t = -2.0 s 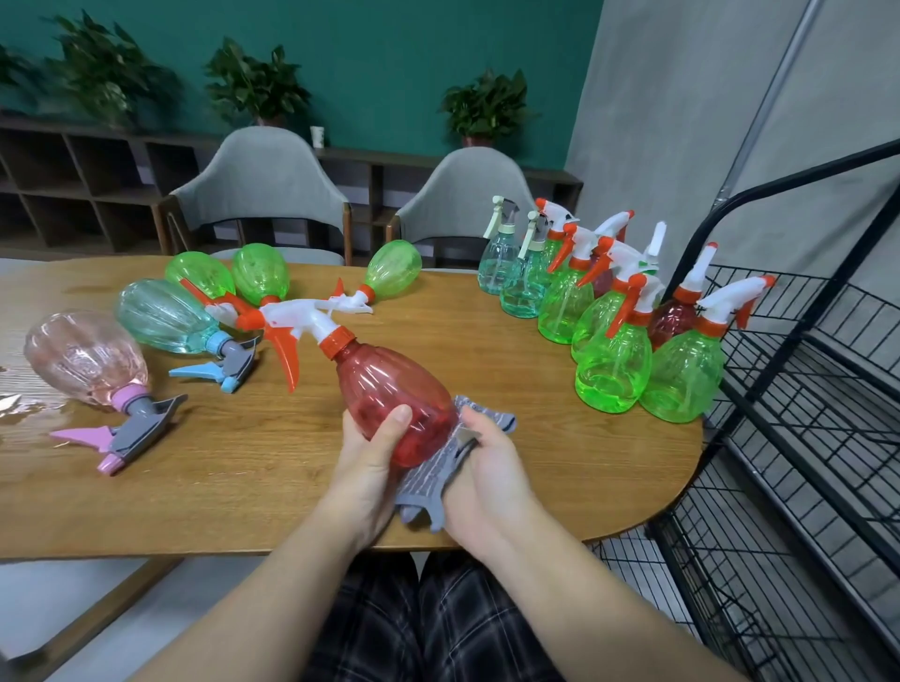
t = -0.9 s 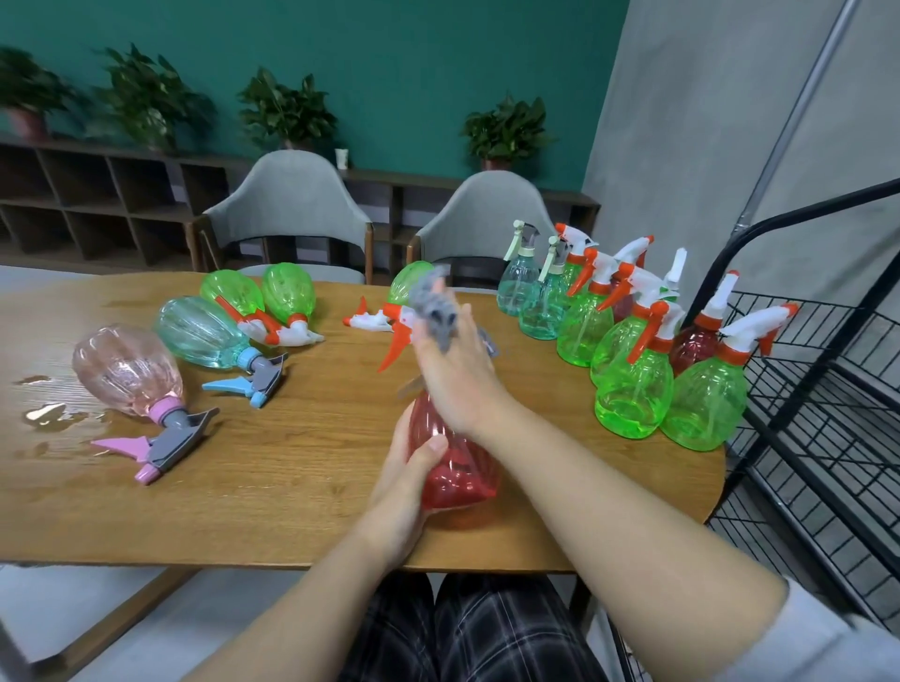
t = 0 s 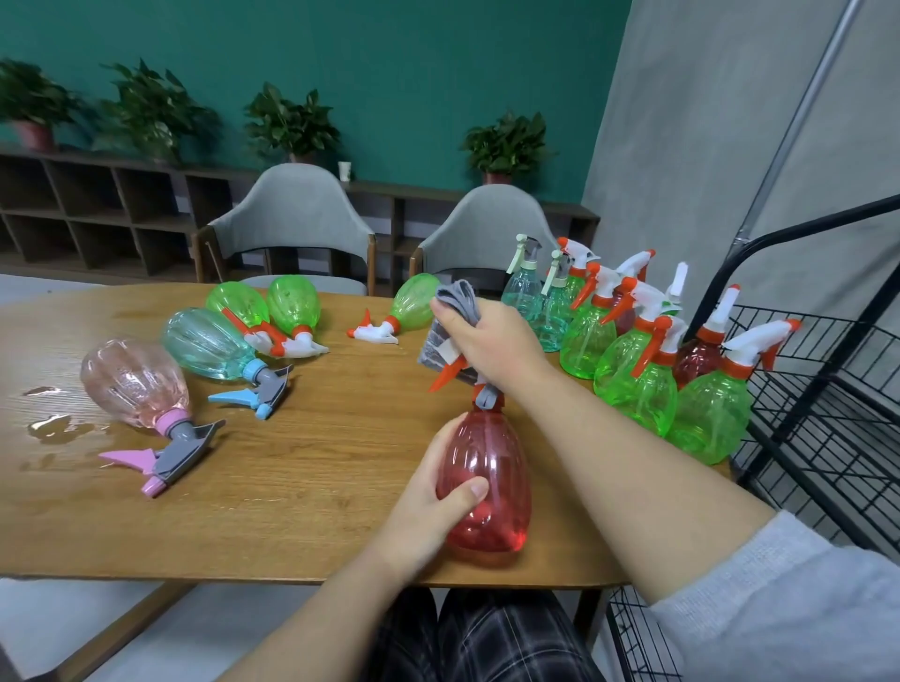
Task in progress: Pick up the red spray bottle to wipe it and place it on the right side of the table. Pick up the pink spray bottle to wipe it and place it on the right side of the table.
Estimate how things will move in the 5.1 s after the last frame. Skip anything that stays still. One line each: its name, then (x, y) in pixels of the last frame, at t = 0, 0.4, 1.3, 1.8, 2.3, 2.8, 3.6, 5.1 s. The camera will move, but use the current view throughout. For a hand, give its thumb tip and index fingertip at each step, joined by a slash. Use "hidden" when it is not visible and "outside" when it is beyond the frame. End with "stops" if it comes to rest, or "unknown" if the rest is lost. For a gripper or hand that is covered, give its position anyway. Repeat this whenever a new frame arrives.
red spray bottle: (484, 464) (487, 469) (478, 487) (471, 457) (500, 429) (544, 392) (539, 339) (539, 339)
gray striped cloth: (450, 323) (429, 339) (465, 404) (517, 410) (533, 367) (571, 351) (524, 386) (376, 439)
left hand: (493, 483)/(476, 419) (495, 486)/(481, 425) (485, 467)/(463, 434) (483, 479)/(459, 416) (480, 456)/(432, 395) (464, 446)/(431, 407) (448, 449)/(437, 416) (243, 437)/(220, 398)
right hand: (430, 296)/(463, 342) (417, 334)/(437, 351) (440, 420)/(450, 420) (483, 410)/(484, 424) (489, 377)/(499, 368) (539, 352)/(583, 361) (528, 398)/(537, 379) (390, 426)/(382, 424)

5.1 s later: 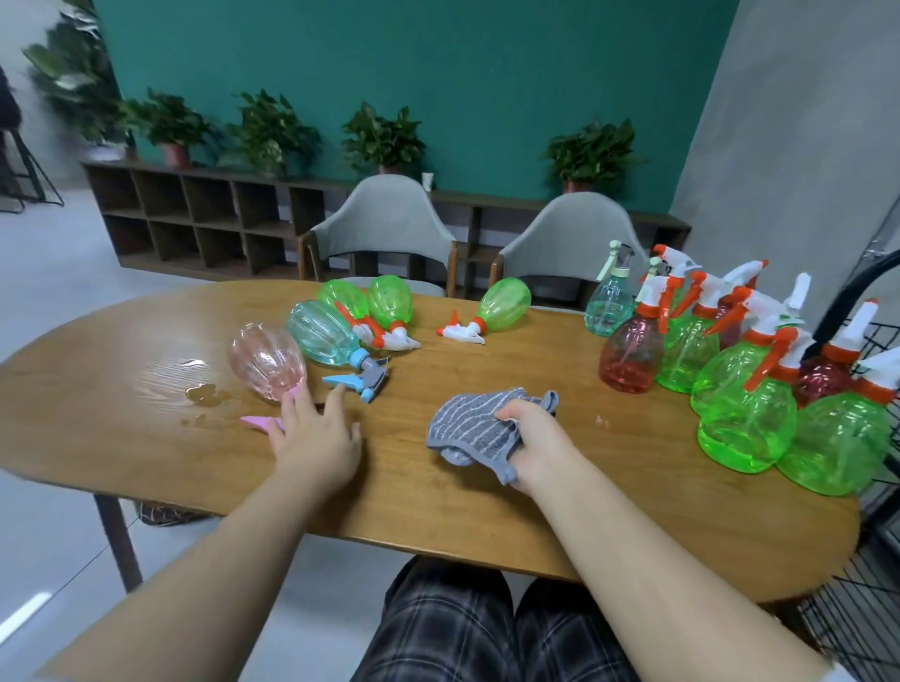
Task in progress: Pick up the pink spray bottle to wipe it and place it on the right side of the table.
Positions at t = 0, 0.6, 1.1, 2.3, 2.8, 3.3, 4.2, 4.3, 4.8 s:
pink spray bottle: (271, 366) (271, 369) (278, 377) (469, 407) (491, 401) (508, 404) (519, 374) (524, 377) (504, 409)
gray striped cloth: (475, 429) (452, 440) (437, 442) (562, 419) (566, 416) (587, 385) (493, 430) (498, 437) (586, 411)
left hand: (354, 416)/(335, 381) (322, 412)/(315, 395) (355, 378)/(351, 368) (399, 364)/(454, 395) (449, 401)/(489, 401) (470, 398)/(489, 408) (421, 412)/(502, 417) (432, 406)/(505, 416) (455, 408)/(499, 404)
right hand: (489, 418)/(481, 416) (466, 427)/(455, 420) (441, 397)/(427, 412) (570, 345)/(549, 362) (564, 409)/(553, 405) (566, 382)/(558, 392) (500, 480)/(458, 441) (500, 481)/(466, 453) (597, 389)/(570, 382)

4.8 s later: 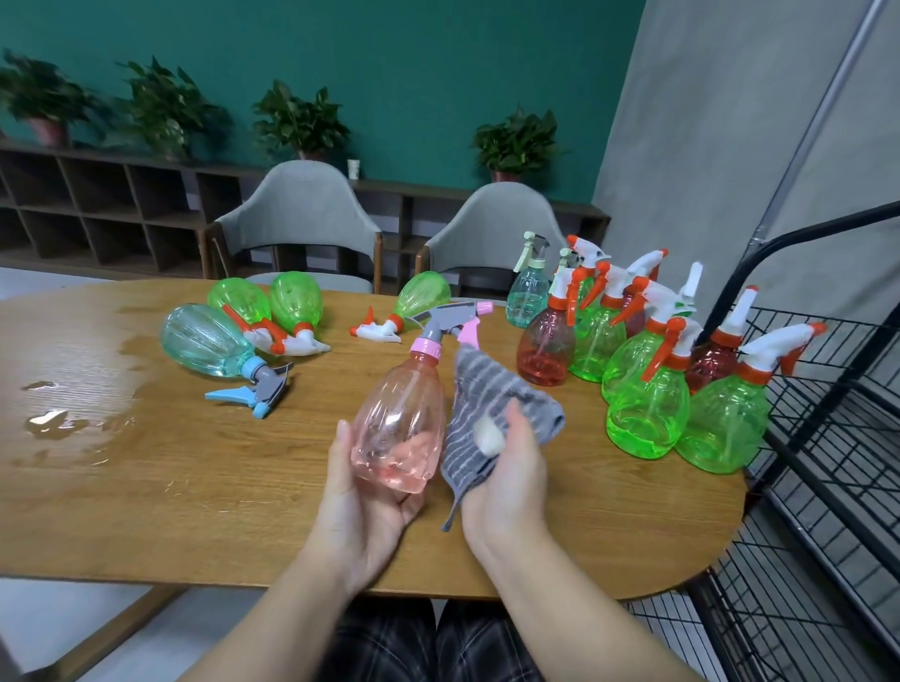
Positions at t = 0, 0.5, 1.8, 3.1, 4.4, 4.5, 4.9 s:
pink spray bottle: (404, 418) (431, 369) (409, 400) (405, 417) (417, 426) (419, 428) (418, 439)
gray striped cloth: (485, 415) (414, 433) (431, 453) (486, 443) (492, 423) (492, 403) (445, 396)
left hand: (347, 421)/(402, 411) (374, 426)/(426, 421) (397, 418)/(424, 423) (387, 421)/(412, 423) (377, 416)/(424, 430) (377, 427)/(434, 434) (395, 435)/(441, 433)
right hand: (496, 391)/(467, 386) (422, 480)/(384, 442) (434, 477)/(405, 469) (497, 406)/(471, 402) (515, 388)/(487, 389) (502, 371)/(471, 375) (446, 427)/(428, 369)

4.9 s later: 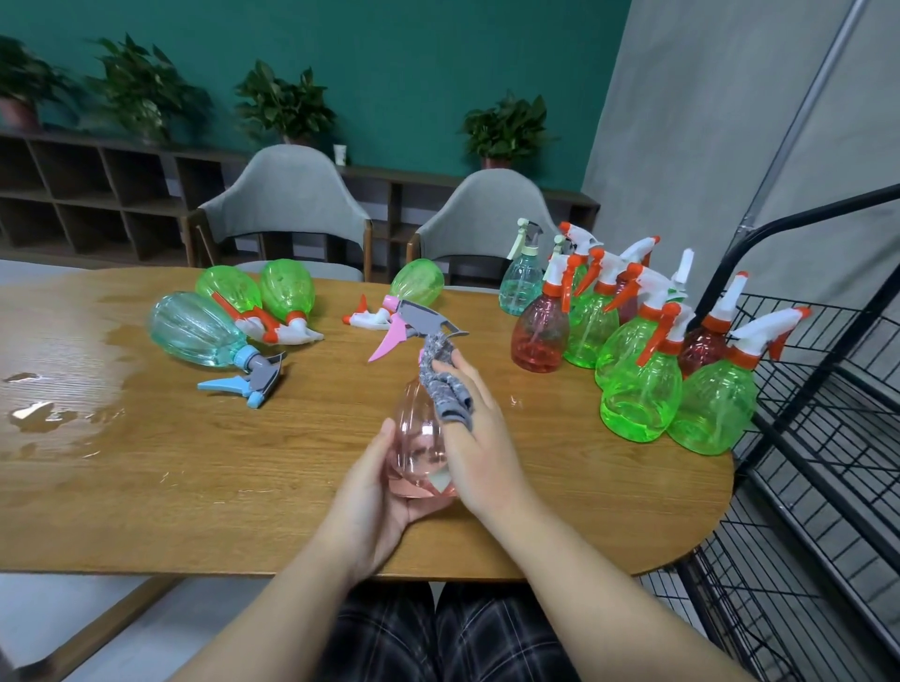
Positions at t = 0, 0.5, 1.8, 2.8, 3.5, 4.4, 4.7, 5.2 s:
pink spray bottle: (418, 426) (412, 466) (426, 466) (424, 432) (408, 402) (405, 441) (407, 393) (407, 415)
gray striped cloth: (444, 382) (426, 417) (449, 416) (455, 375) (443, 458) (432, 400) (429, 443) (502, 399)
left hand: (395, 422)/(440, 420) (384, 422)/(427, 414) (400, 420)/(442, 425) (392, 417)/(439, 424) (402, 408)/(435, 417) (364, 414)/(424, 412) (355, 410)/(426, 410) (366, 413)/(417, 415)
right hand: (446, 413)/(427, 356) (427, 447)/(401, 431) (455, 462)/(422, 426) (437, 382)/(427, 351) (452, 480)/(421, 476) (436, 436)/(399, 386) (438, 487)/(399, 459) (540, 363)/(500, 356)

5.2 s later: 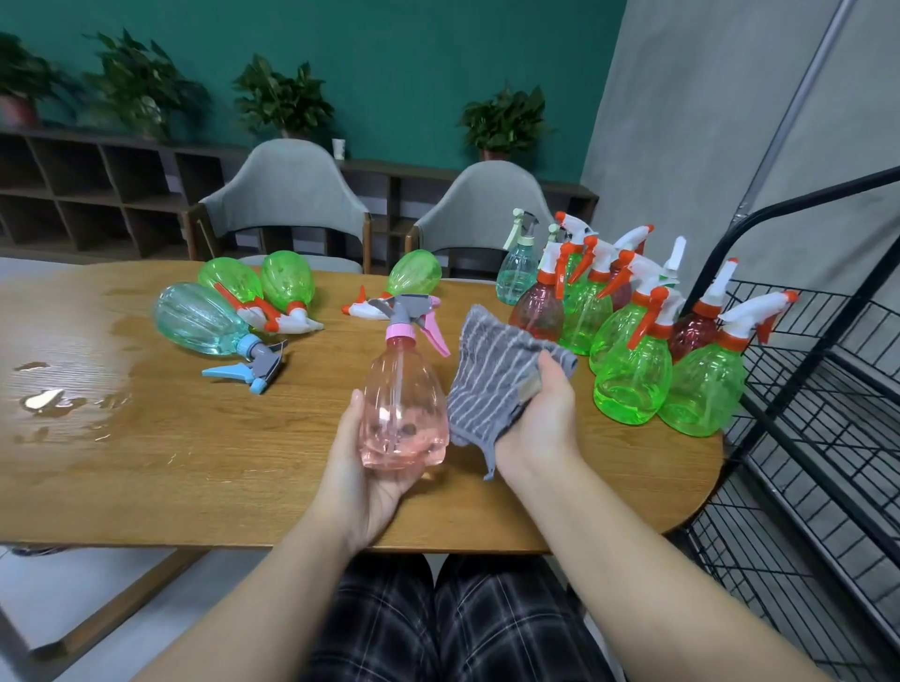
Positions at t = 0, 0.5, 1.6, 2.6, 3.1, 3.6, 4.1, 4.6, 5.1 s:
pink spray bottle: (404, 397) (392, 430) (409, 372) (435, 437) (436, 428) (439, 430) (455, 393) (577, 322) (567, 376)
gray striped cloth: (495, 380) (410, 390) (453, 480) (403, 329) (436, 302) (490, 319) (524, 369) (558, 352) (533, 368)
left hand: (364, 394)/(413, 398) (354, 392)/(418, 388) (452, 404)/(413, 363) (455, 463)/(424, 394) (455, 468)/(428, 394) (449, 458)/(419, 414) (399, 406)/(403, 388) (389, 403)/(403, 397) (376, 379)/(379, 379)
right hand: (531, 345)/(493, 339) (417, 440)/(374, 387) (477, 418)/(427, 417) (381, 344)/(381, 319) (420, 277)/(431, 312) (486, 266)/(469, 304) (519, 298)/(503, 320) (556, 323)/(571, 331) (519, 352)/(545, 342)

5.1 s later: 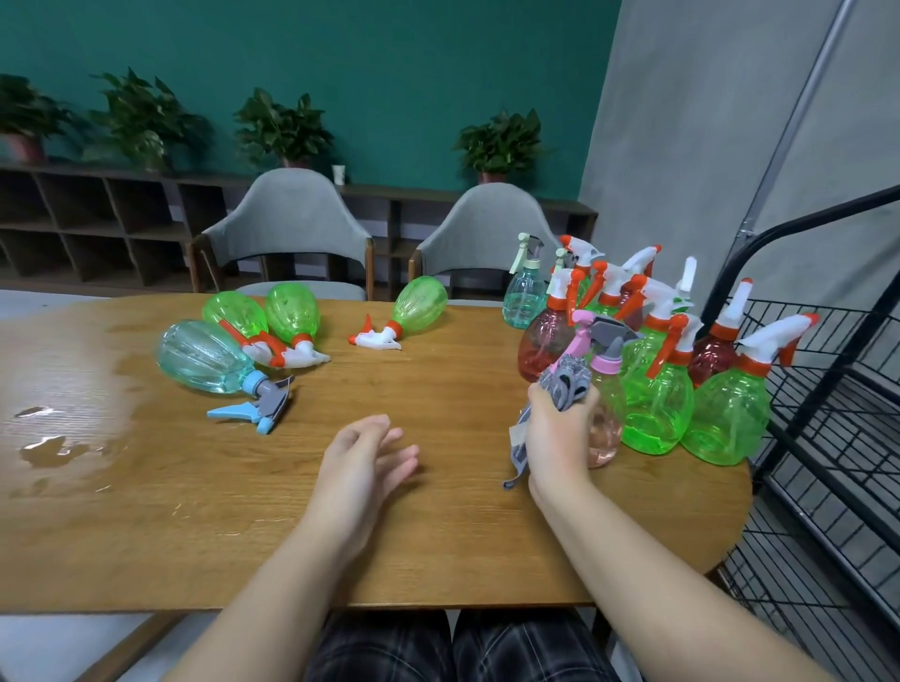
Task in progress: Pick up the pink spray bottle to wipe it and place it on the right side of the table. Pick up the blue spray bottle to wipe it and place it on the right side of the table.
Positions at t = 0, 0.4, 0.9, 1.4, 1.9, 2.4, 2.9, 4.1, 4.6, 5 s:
blue spray bottle: (215, 363) (215, 363) (202, 350) (204, 349) (201, 374) (320, 337) (375, 407) (384, 419) (400, 391) (400, 411)
gray striped cloth: (550, 401) (471, 429) (465, 441) (462, 440) (458, 442) (404, 382) (454, 357) (418, 405) (409, 444) (423, 484)
left hand: (387, 418)/(391, 418) (310, 422)/(306, 386) (253, 398)/(294, 356) (238, 406)/(274, 378) (249, 377)/(258, 362) (352, 331)/(329, 322) (352, 311)/(345, 311) (362, 420)/(394, 415) (342, 432)/(420, 427) (362, 413)/(402, 425)
right hand: (534, 385)/(561, 374) (470, 417)/(480, 428) (472, 437)/(469, 432) (464, 430)/(469, 433) (458, 429)/(472, 429) (383, 344)/(388, 350) (420, 318)/(430, 318) (407, 433)/(409, 350) (404, 502)/(357, 465) (426, 520)/(391, 513)

